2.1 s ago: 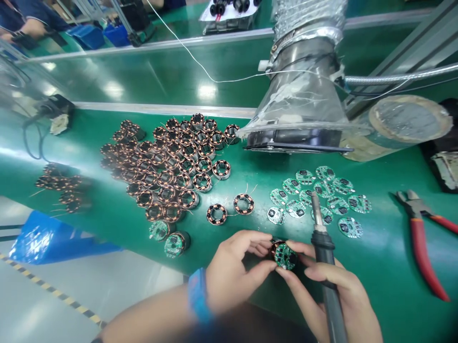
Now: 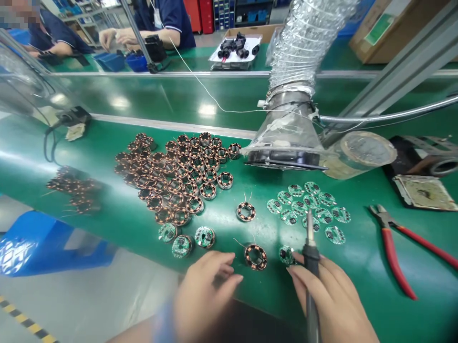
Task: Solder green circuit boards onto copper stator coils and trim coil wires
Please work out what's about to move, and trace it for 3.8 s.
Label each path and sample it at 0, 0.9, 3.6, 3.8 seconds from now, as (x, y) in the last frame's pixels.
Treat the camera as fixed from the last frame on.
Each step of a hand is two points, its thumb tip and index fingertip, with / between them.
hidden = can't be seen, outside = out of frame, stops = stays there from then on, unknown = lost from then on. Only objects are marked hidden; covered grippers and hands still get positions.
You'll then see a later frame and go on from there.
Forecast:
soldering iron: (312, 267) (326, 264) hidden (294, 261)
round green circuit board: (287, 255) (287, 263) (261, 254) (264, 255)
left hand: (233, 271)/(237, 258) (250, 267)/(255, 269) (244, 264)/(249, 265) (252, 264)/(254, 268)
right hand: (301, 281)/(291, 268) (291, 271)/(302, 275) unknown

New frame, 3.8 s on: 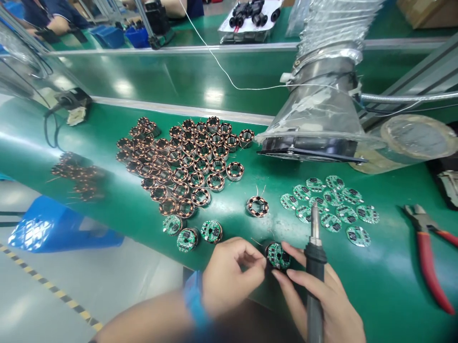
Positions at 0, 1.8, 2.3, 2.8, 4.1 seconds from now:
soldering iron: (315, 267) hidden hidden hidden (340, 261)
copper stator coil: (272, 255) (280, 257) (280, 257) (280, 258) (292, 252)
round green circuit board: (278, 255) (288, 258) (288, 257) (288, 259) (302, 255)
left hand: (264, 264)/(265, 268) (269, 256)/(273, 260) (270, 258)/(273, 262) (270, 258)/(272, 263) (292, 266)/(299, 256)

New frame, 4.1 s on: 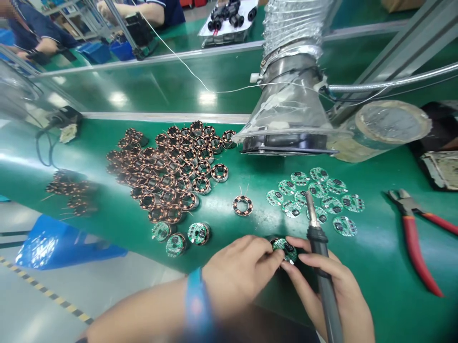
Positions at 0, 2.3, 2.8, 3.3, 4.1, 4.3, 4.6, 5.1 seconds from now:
soldering iron: (320, 252) hidden hidden (351, 267) (336, 254) (338, 259) (334, 258) (313, 253)
round green circuit board: (285, 250) (286, 250) (287, 250) (286, 251) (297, 252) (296, 252) (295, 252) (282, 247)
left hand: (273, 261)/(282, 250) (275, 254)/(274, 254) (273, 253)/(274, 255) (273, 253)/(274, 257) (278, 260)/(283, 240) (275, 253)/(280, 239) (275, 262)/(283, 242) (266, 267)/(259, 218)

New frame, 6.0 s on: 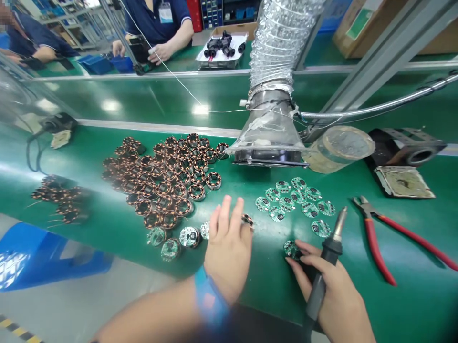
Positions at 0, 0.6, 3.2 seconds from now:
soldering iron: (328, 259) (303, 242) hidden
copper stator coil: (246, 222) (258, 237) (261, 249)
round green circuit board: (292, 250) (266, 238) (266, 250)
left hand: (249, 229)/(249, 228) (253, 237)/(257, 228) (255, 253)/(251, 254)
right hand: (295, 263)/(299, 261) (273, 249)/(280, 247) unknown

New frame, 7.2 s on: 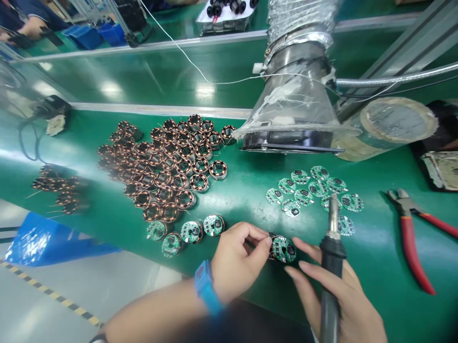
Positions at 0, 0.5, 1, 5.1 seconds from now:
soldering iron: (332, 260) (321, 254) (318, 258) hidden
left hand: (268, 240)/(270, 247) (268, 246)/(270, 239) (271, 240)/(277, 234) (267, 253)/(263, 259)
right hand: (300, 270)/(300, 265) (294, 265)/(296, 262) (294, 265)/(291, 264) unknown

